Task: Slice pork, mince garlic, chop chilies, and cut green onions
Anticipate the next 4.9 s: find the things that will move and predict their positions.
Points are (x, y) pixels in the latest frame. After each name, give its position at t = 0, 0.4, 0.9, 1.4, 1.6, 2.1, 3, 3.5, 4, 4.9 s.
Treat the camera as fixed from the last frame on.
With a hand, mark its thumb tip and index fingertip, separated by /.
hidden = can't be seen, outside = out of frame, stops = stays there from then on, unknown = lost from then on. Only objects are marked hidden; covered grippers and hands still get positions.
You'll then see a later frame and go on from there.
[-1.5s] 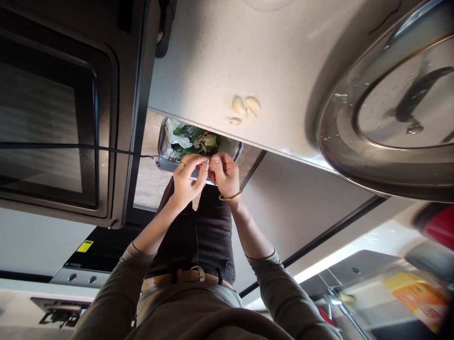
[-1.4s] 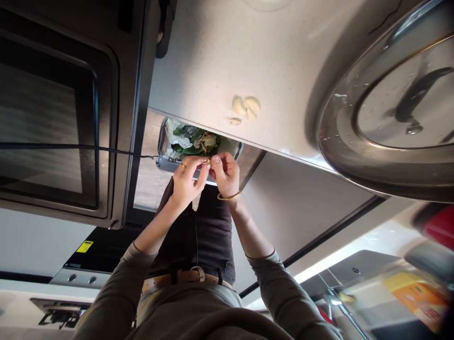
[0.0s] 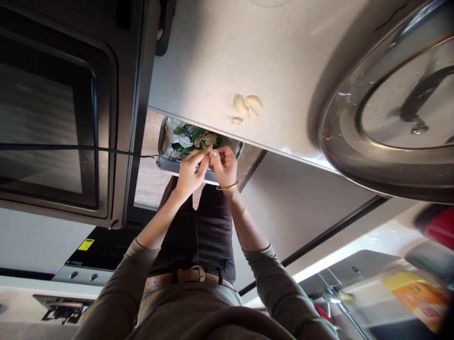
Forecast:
garlic clove: (211, 153) (204, 156) (203, 154) (204, 155) (205, 153) (206, 161) (211, 161) (210, 161) (209, 166) (214, 157)
left hand: (209, 156)/(214, 149) (202, 156)/(207, 153) (198, 150)/(202, 150) (205, 152)/(205, 153) (204, 155)/(205, 156) (204, 163)/(203, 169) (208, 159)/(204, 169) (207, 165)/(205, 166) (209, 166)/(202, 169) (203, 152)/(208, 150)
right hand: (212, 151)/(214, 156) (206, 162)/(205, 159) (224, 149)/(213, 149) (205, 160)/(203, 150) (207, 160)/(202, 151) (209, 166)/(202, 159) (210, 167)/(208, 166) (210, 166)/(209, 165) (209, 171)/(211, 167) (214, 159)/(211, 157)

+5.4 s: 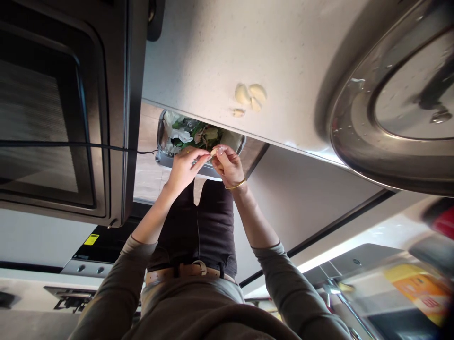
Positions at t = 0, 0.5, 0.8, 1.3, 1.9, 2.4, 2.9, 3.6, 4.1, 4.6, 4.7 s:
garlic clove: (214, 152) (209, 157) (211, 158) (208, 158) (209, 160) (211, 160) (214, 155) (210, 153) (214, 151) (214, 158) (211, 160)
left hand: (208, 157)/(210, 157) (203, 163)/(206, 164) (195, 152)/(196, 154) (202, 157)/(203, 160) (207, 158)/(207, 157) (206, 162)/(204, 165) (199, 151)/(200, 153) (205, 156)/(205, 148) (203, 155)/(203, 156) (211, 157)/(214, 151) (208, 157)/(213, 149)
right hand: (219, 149)/(213, 150) (212, 153)/(208, 152) (212, 157)/(206, 150) (211, 159)/(208, 155) (210, 162)/(207, 157) (212, 162)/(209, 161) (216, 159)/(212, 151) (210, 159)/(208, 151) (214, 156)/(210, 148) (213, 157)/(206, 161) (213, 156)/(206, 164)

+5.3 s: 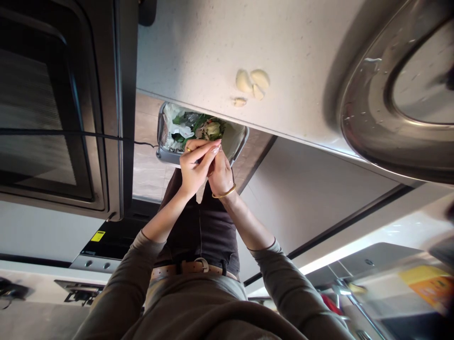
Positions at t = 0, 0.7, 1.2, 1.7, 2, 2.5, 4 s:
garlic clove: (212, 152) (213, 151) (215, 155) (217, 158) (215, 157) (210, 155) (276, 100)
garlic clove: (240, 101) (240, 101) (240, 101) (240, 101) (240, 101) (240, 101) (214, 147)
left hand: (214, 149)/(219, 141) (209, 146)/(212, 151) (207, 155)/(213, 146) (208, 156)/(207, 160) (210, 159)/(214, 155) (203, 156)/(208, 157) (209, 151)/(211, 143)
right hand: (216, 145)/(204, 152) (214, 152)/(210, 168) (220, 157)/(204, 163) (219, 160)/(207, 165) (209, 162)/(206, 162) (209, 156)/(208, 159) (214, 150)/(211, 146)

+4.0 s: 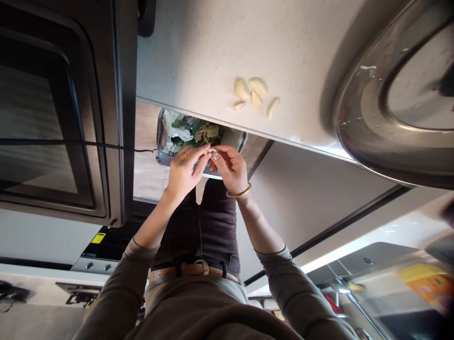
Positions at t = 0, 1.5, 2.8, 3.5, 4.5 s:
left hand: (208, 156)/(211, 148) (204, 159)/(208, 160) (209, 154)/(211, 146) (203, 147)/(204, 147) (202, 153)/(200, 154)
right hand: (213, 155)/(211, 151) (212, 153)/(206, 144) (216, 143)/(207, 148) (207, 158)/(204, 150) (209, 155)/(208, 141)

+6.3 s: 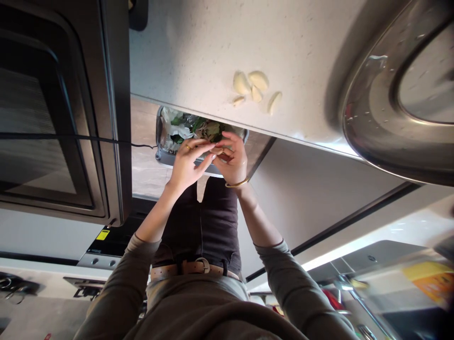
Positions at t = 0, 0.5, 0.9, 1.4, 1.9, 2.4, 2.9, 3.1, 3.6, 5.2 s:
garlic clove: (219, 151) (215, 155) (215, 154) (218, 154) (247, 143) hidden hidden hidden hidden hidden
bunch of peeled garlic cloves: (250, 85) (250, 85) (250, 85) (250, 85) (250, 85) (238, 81) (236, 79) (256, 53) (322, 152) hidden
left hand: (211, 154)/(214, 146) (213, 155)/(212, 153) (214, 157)/(216, 152) (197, 146)/(199, 147) (197, 144)/(202, 136) (232, 103)/(230, 99) (220, 105)/(213, 95) (218, 115)/(211, 101) (309, 182)/(317, 173) (358, 307)/(358, 308)
right hand: (210, 154)/(222, 130) (216, 154)/(211, 133) (214, 154)/(209, 136) (212, 160)/(220, 135) (250, 142)/(240, 129) (240, 85)/(239, 59) (229, 90)/(218, 84) (253, 58)/(245, 49) (331, 120)/(316, 143) (357, 311)/(356, 312)

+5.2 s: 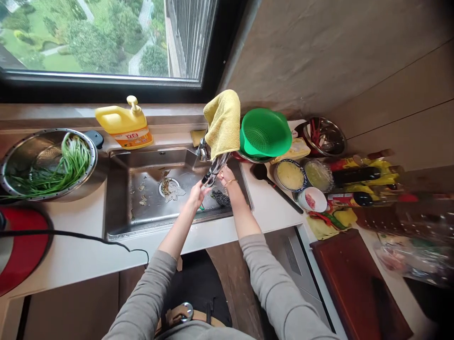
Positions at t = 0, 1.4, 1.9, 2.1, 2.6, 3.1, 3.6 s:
left hand: (205, 182)/(206, 181) (189, 182)/(194, 180) (194, 188)/(193, 183) (204, 195)/(199, 186) (194, 190)/(193, 189) (198, 192)/(195, 188) (195, 194)/(195, 193)
right hand: (216, 167)/(218, 167) (193, 184)/(187, 183) (199, 187)/(195, 187) (197, 187)/(193, 188) (195, 188)/(194, 192) (199, 191)/(198, 192) (196, 194)/(195, 195)

